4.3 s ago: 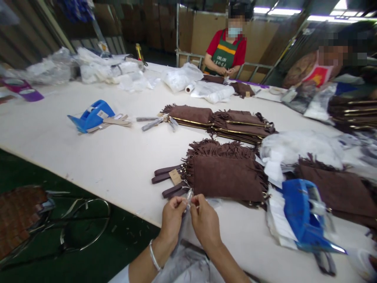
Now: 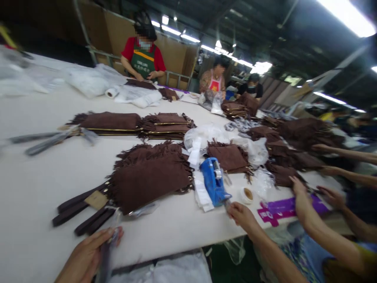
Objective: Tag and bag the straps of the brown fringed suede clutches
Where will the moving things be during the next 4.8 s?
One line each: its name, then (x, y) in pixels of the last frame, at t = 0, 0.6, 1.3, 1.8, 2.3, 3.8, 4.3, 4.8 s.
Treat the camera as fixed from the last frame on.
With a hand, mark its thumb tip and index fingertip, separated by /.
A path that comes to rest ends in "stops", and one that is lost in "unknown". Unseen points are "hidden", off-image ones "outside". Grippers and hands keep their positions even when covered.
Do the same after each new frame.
long clear plastic strap sleeve: hidden (90, 275) (107, 239) (105, 242) (107, 241) (99, 262) (100, 264) (95, 280)
piece of clear tape: (227, 206) (109, 235) (108, 231) (107, 234) (108, 235) (110, 237) (111, 234) (112, 235)
right hand: (227, 212)/(233, 219) (120, 229)/(117, 237) (119, 229)/(115, 234) (116, 234)/(107, 238) (115, 233)/(112, 238) (122, 229)/(120, 230) stops

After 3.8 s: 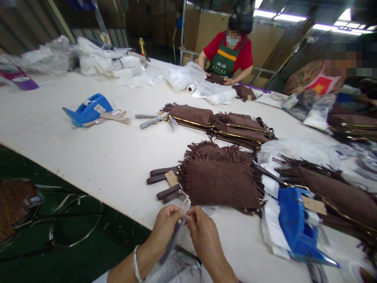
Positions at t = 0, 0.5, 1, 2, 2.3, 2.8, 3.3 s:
long clear plastic strap sleeve: (174, 234) (175, 237) (168, 246) (164, 219) (159, 239) (160, 244) (144, 241)
left hand: (185, 210)/(183, 218) (186, 213)/(185, 215) (185, 217)/(183, 215) (184, 221)/(180, 216) (186, 216)/(179, 218) (185, 216)/(181, 225) (179, 211)/(177, 217)
right hand: (191, 217)/(189, 216) (192, 216)/(192, 215) (191, 216)/(191, 217) (190, 220)/(190, 213) (190, 215)/(187, 217) (186, 214)/(183, 215) (232, 221)/(229, 219)

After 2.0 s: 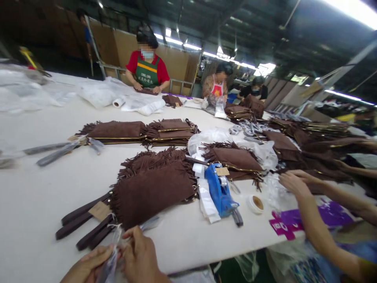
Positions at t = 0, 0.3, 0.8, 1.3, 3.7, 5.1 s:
brown fringed suede clutch: (153, 193) (153, 193) (153, 193) (153, 193) (113, 112) (113, 118)
long clear plastic strap sleeve: (108, 263) outside outside outside (86, 147) (86, 147)
brown fringed suede clutch: hidden hidden hidden hidden (157, 171) (153, 194)
left hand: (118, 252)/(114, 249) (115, 245)/(108, 253) (114, 246)/(112, 260) (110, 245)/(110, 253) (103, 206)/(103, 190) (101, 220)/(115, 207)
right hand: (125, 245)/(124, 239) (122, 241)/(120, 245) (118, 242)/(114, 246) (168, 218)/(171, 217) (117, 122)/(119, 125) (156, 216)/(155, 192)

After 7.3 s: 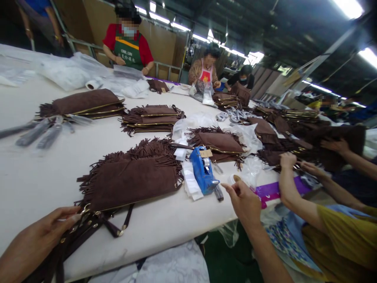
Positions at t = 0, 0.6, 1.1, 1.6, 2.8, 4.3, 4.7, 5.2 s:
small clear plastic sleeve: hidden hidden hidden hidden (195, 187) (130, 253) outside outside
right hand: (226, 185)/(232, 188) (244, 194)/(247, 200) (238, 184)/(243, 180) (202, 194)/(194, 187) (202, 187)/(199, 186) (139, 244)/(146, 244) (94, 274)/(105, 274) (91, 230)/(100, 228)

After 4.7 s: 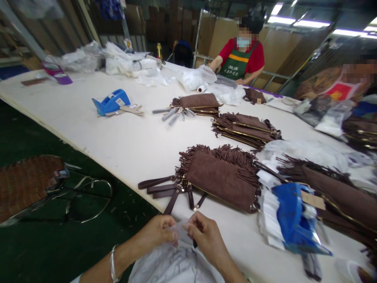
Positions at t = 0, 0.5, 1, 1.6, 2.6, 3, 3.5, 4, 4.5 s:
small clear plastic sleeve: (180, 231) (170, 218) (165, 210) (166, 213) (168, 212) (169, 212) (173, 212) (178, 207) (180, 204)
left hand: (179, 236)/(176, 236) (168, 218)/(164, 226) (161, 212)/(159, 219) (165, 214)/(160, 222) (167, 213)/(162, 221) (168, 214)/(163, 222) (170, 214)/(165, 221) (178, 209)/(176, 211) (184, 197)/(183, 203)
right hand: (187, 225)/(191, 231) (188, 194)/(190, 196) (188, 190)/(187, 195) (186, 192)/(184, 193) (187, 194)/(184, 193) (185, 194)/(183, 193) (184, 193)/(183, 193) (190, 190)/(188, 198) (192, 193)/(187, 194)

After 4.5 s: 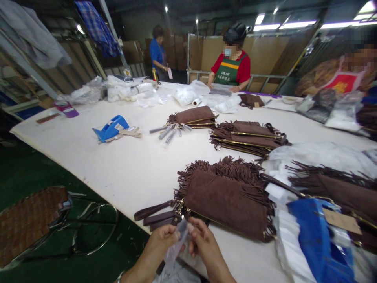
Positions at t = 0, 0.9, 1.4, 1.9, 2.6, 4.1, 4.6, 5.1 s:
small clear plastic sleeve: (178, 240) (187, 226) (187, 227) (187, 224) (188, 216) hidden hidden (186, 223)
piece of clear tape: hidden hidden hidden hidden hidden (370, 279) outside outside
left hand: (181, 232)/(182, 236) (185, 222)/(185, 219) (187, 217)/(189, 216) (187, 210)/(187, 215) (189, 209)/(187, 213) unknown
right hand: (190, 225)/(187, 223) (195, 215)/(194, 227) (194, 217)/(191, 222) (194, 214)/(192, 220) (193, 216)/(189, 213) outside outside outside

